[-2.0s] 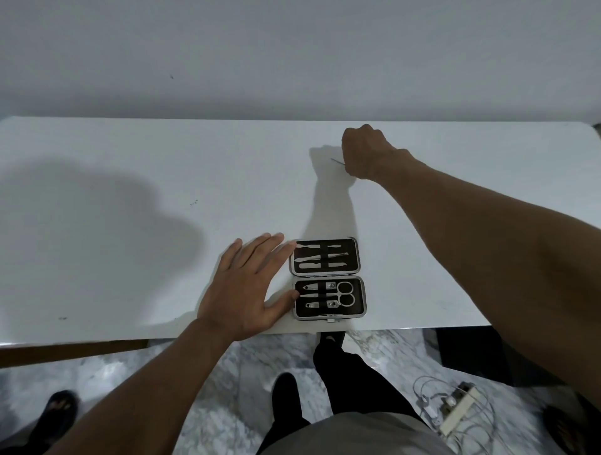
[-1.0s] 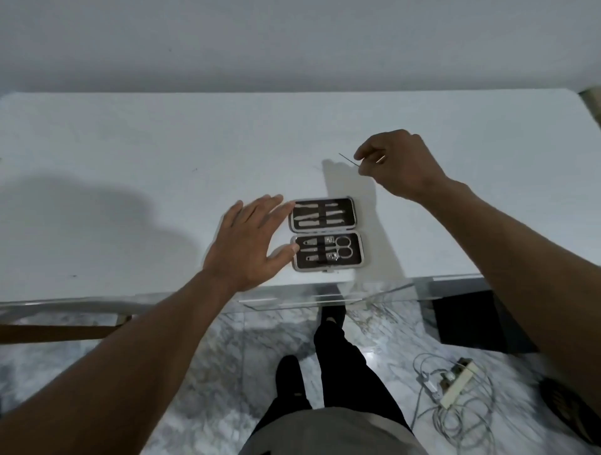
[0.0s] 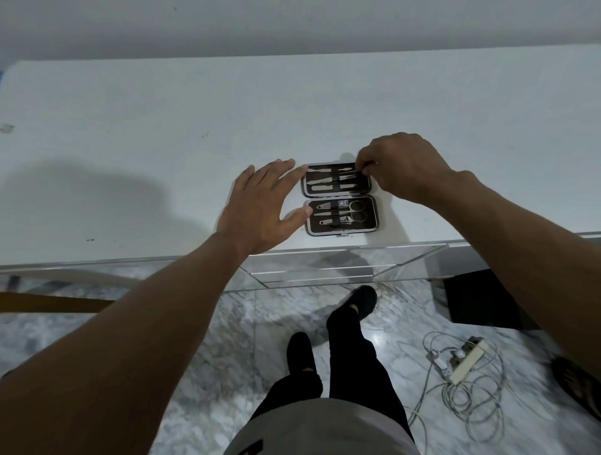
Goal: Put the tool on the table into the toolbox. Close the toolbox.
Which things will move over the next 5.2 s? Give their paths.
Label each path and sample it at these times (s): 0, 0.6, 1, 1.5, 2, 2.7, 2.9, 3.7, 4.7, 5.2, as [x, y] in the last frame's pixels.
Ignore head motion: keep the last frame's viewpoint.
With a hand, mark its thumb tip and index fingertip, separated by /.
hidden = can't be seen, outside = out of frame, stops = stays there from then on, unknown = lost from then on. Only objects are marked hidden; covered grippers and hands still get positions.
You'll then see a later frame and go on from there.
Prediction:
thin metal manicure tool: [349, 174] [341, 174] [334, 174] [329, 173] [327, 173] [327, 173] [327, 173] hidden hidden hidden
brown checkered manicure case: [339, 198] [339, 198] [339, 198] [339, 198] [339, 198] [339, 198] [339, 198] [339, 191] [341, 181] [338, 196]
left hand: [306, 204]/[300, 166] [305, 203]/[300, 165] [306, 204]/[300, 166] [305, 204]/[299, 165] [305, 204]/[300, 165] [306, 204]/[300, 165] [306, 204]/[300, 167] [302, 194]/[301, 203] [311, 169]/[313, 172] [312, 205]/[306, 187]
right hand: [371, 163]/[358, 166] [365, 166]/[351, 169] [367, 161]/[351, 164] [361, 159]/[348, 164] [357, 160]/[339, 149] [375, 160]/[361, 149] [377, 173]/[375, 160] [383, 187]/[371, 194] [376, 149]/[371, 165] [368, 199]/[370, 185]

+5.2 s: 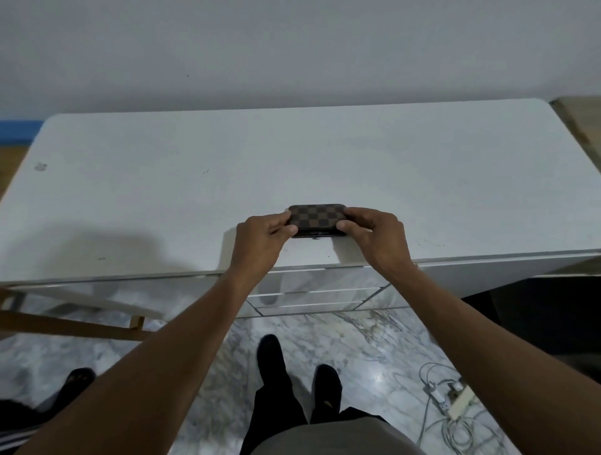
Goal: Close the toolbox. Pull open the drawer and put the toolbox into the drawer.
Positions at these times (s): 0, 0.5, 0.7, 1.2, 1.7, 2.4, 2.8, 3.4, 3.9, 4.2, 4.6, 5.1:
brown checkered manicure case: [316, 220] [317, 221] [317, 221] [318, 221] [318, 221] [318, 221] [318, 221] [318, 221] [318, 221] [318, 221] [316, 222] [325, 311]
white drawer: [316, 281] [316, 281] [316, 281] [316, 281] [319, 281] [321, 308] [328, 376] [325, 394] stops
left hand: [293, 228]/[289, 213] [294, 228]/[290, 232] [293, 235]/[292, 230] [298, 308]/[291, 290] [308, 304]/[292, 265] [312, 338]/[292, 302] [313, 430]/[294, 378] outside/[296, 406] [279, 283]/[267, 250] [282, 240]/[270, 216] [282, 241]/[270, 215] [283, 249]/[269, 221]
right hand: [340, 223]/[343, 212] [343, 227]/[341, 227] [346, 231]/[343, 220] [338, 300]/[340, 280] [343, 299]/[349, 262] [342, 328]/[354, 295] [349, 415]/[364, 369] [356, 448]/[370, 397] [337, 280]/[341, 260] [316, 236]/[318, 206] [312, 241]/[318, 215] [320, 329]/[327, 293]

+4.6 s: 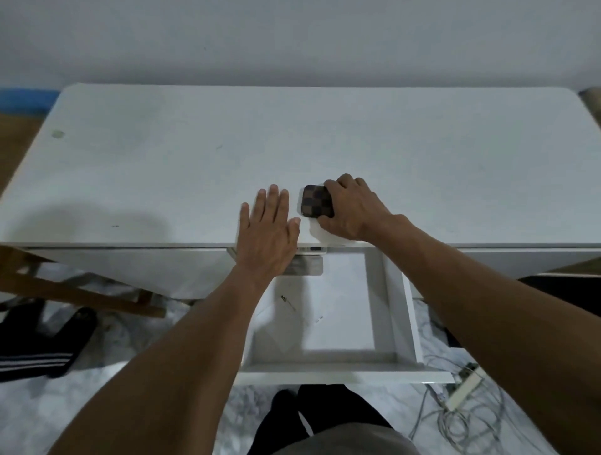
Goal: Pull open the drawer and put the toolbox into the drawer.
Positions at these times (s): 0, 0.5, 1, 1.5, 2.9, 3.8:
brown checkered manicure case: [328, 201] [333, 288] [328, 307] [320, 297] [331, 377] [331, 377]
white drawer: [331, 371] [331, 371] [331, 371] [331, 371] [331, 371] [330, 343]
left hand: [292, 217]/[281, 192] [293, 226]/[280, 198] [291, 226]/[279, 199] [290, 226]/[278, 198] [299, 357]/[292, 319] [311, 389]/[295, 340]
right hand: [322, 219]/[330, 194] [326, 305]/[335, 272] [326, 318]/[330, 289] [321, 311]/[322, 280] [343, 349]/[350, 319] [366, 395]/[366, 338]

